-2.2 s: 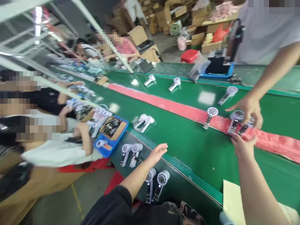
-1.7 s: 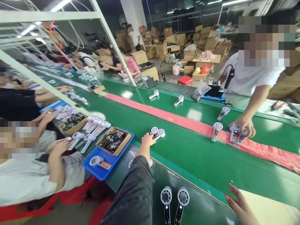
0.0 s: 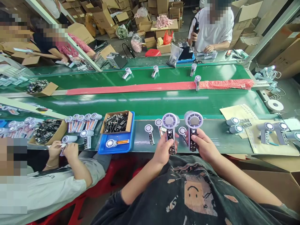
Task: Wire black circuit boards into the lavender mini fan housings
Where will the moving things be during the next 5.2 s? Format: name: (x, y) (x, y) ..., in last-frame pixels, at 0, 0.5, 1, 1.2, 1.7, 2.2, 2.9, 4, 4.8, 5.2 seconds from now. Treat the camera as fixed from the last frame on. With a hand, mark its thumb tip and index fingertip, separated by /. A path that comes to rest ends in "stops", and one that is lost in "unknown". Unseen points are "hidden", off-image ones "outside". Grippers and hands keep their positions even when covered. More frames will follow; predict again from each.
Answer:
lavender mini fan with circuit board: (170, 128) (175, 123) (174, 125) (177, 125) (174, 126) (171, 129) (171, 126) hidden (169, 129) (170, 128)
lavender mini fan with circuit board: (193, 127) (202, 129) (207, 130) (208, 131) (208, 131) (208, 131) (208, 131) (208, 131) (215, 123) (196, 127)
left hand: (174, 139)/(176, 137) (176, 136)/(179, 133) (171, 132)/(176, 133) (173, 132)/(178, 131) (170, 135)/(173, 128) (170, 139)/(172, 132) (171, 137)/(170, 129) unknown

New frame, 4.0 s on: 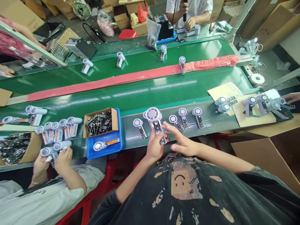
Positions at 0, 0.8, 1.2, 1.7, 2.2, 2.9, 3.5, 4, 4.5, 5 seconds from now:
lavender mini fan with circuit board: hidden (150, 120) (150, 119) (154, 120) (152, 120) (150, 122) (154, 122) (157, 123) (162, 122) (159, 123)
lavender mini fan with circuit board: (198, 116) (202, 105) (179, 113) (172, 117) (169, 118) (167, 119) (172, 119) (176, 121) (183, 122) (179, 123)
right hand: (170, 142)/(166, 124) (199, 116)/(197, 113) (182, 130)/(172, 116) (172, 132)/(171, 120) (170, 132)/(169, 119) (167, 136)/(168, 119) (172, 136)/(173, 121) (175, 139)/(176, 122) (180, 138)/(181, 121) (177, 139)/(178, 122)

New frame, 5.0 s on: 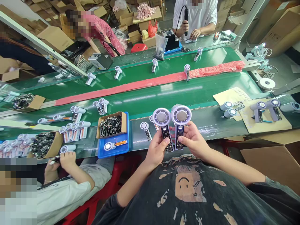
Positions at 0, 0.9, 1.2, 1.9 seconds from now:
lavender mini fan with circuit board: (163, 124) (174, 126) (179, 126) (176, 139)
lavender mini fan with circuit board: (180, 123) (193, 124) (197, 120) (216, 132)
left hand: (169, 137)/(170, 127) (181, 139)/(178, 127) (187, 136)/(185, 128) (181, 142)/(178, 143)
right hand: (179, 138)/(180, 124) (192, 140)/(190, 123) (200, 133)/(195, 121) (219, 136)/(217, 134)

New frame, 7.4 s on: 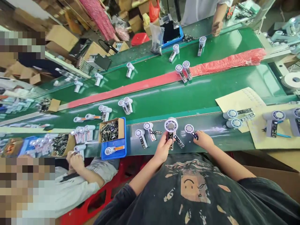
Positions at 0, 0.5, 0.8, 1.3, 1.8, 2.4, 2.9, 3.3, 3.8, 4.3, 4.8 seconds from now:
lavender mini fan with circuit board: (171, 130) (170, 148) (166, 155) (166, 162) (174, 155) (185, 158) (190, 160) (190, 165) (199, 161) (197, 157) (189, 154)
lavender mini fan with circuit board: (191, 131) (205, 139) (205, 140) (205, 140) (210, 140) (212, 142) (214, 143) (217, 146) (220, 145) (223, 148) (227, 149)
left hand: (173, 138)/(172, 132) (175, 164)/(169, 144) (173, 174)/(164, 151) (171, 175)/(166, 159) (179, 165)/(175, 154) (189, 169)/(187, 157) (196, 173)/(190, 159) (196, 178)/(190, 164) (206, 173)/(199, 161) (203, 169)/(197, 158) (196, 164)/(189, 154)
right hand: (195, 139)/(196, 137) (206, 146)/(207, 139) (205, 147)/(207, 138) (204, 147)/(206, 137) (207, 149)/(208, 138) (207, 148)/(208, 138) (208, 149)/(208, 138) (208, 149)/(209, 139) (208, 146)/(209, 139) (218, 152)/(215, 143) (239, 141)/(233, 136)

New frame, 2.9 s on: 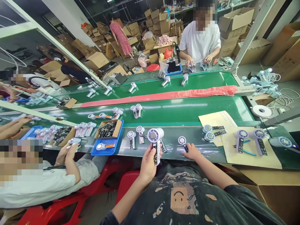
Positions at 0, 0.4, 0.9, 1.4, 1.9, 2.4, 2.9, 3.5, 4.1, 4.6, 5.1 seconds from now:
lavender mini fan with circuit board: (155, 141) (154, 144) (161, 143) (161, 142) (157, 140) (160, 136) (155, 141) (162, 140) (163, 146) (168, 148) (176, 147)
lavender mini fan with circuit board: (183, 143) (184, 144) (187, 143) (186, 144) (184, 141) (182, 141) (176, 142) (171, 140) (156, 159) (167, 178) (194, 178)
left hand: (155, 147)/(157, 143) (154, 150)/(156, 146) (162, 149)/(163, 146) (162, 147)/(162, 144) (158, 145)/(158, 142) (161, 142)/(161, 139) (154, 148)/(155, 141) (162, 152)/(161, 141) (165, 159)/(162, 146) (170, 162)/(168, 148) (178, 162)/(175, 148)
right hand: (183, 153)/(186, 145) (183, 154)/(186, 146) (184, 151)/(186, 146) (191, 157)/(191, 150) (207, 147)/(203, 144) (184, 154)/(186, 146) (182, 152)/(185, 145) (182, 149)/(181, 142) (175, 156)/(177, 145) (182, 163)/(183, 149) (192, 164)/(192, 148)

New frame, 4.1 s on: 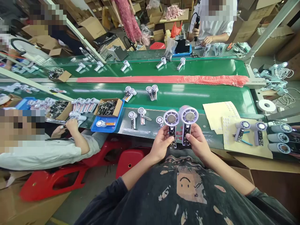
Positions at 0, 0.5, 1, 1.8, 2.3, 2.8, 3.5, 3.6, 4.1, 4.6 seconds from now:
lavender mini fan with circuit board: (172, 124) (178, 127) (186, 126) (185, 122) (173, 119) (175, 118) (172, 118) (173, 119) (180, 117) (183, 118)
lavender mini fan with circuit board: (188, 122) (211, 138) (247, 140) (232, 125) (195, 112) (194, 105) (189, 100) (192, 101) (213, 101) (222, 109)
left hand: (174, 136)/(170, 125) (180, 139)/(176, 128) (189, 140)/(184, 127) (188, 136)/(184, 122) (175, 131)/(173, 120) (176, 131)/(172, 119) (175, 128)/(171, 118) (176, 128)/(171, 119) (181, 128)/(177, 119) (186, 130)/(181, 120)
right hand: (186, 133)/(187, 124) (194, 141)/(194, 129) (205, 142)/(203, 128) (201, 136)/(201, 126) (186, 130)/(188, 121) (185, 128)/(187, 119) (185, 125)/(186, 119) (185, 125)/(186, 119) (193, 128)/(195, 121) (198, 131)/(200, 123)

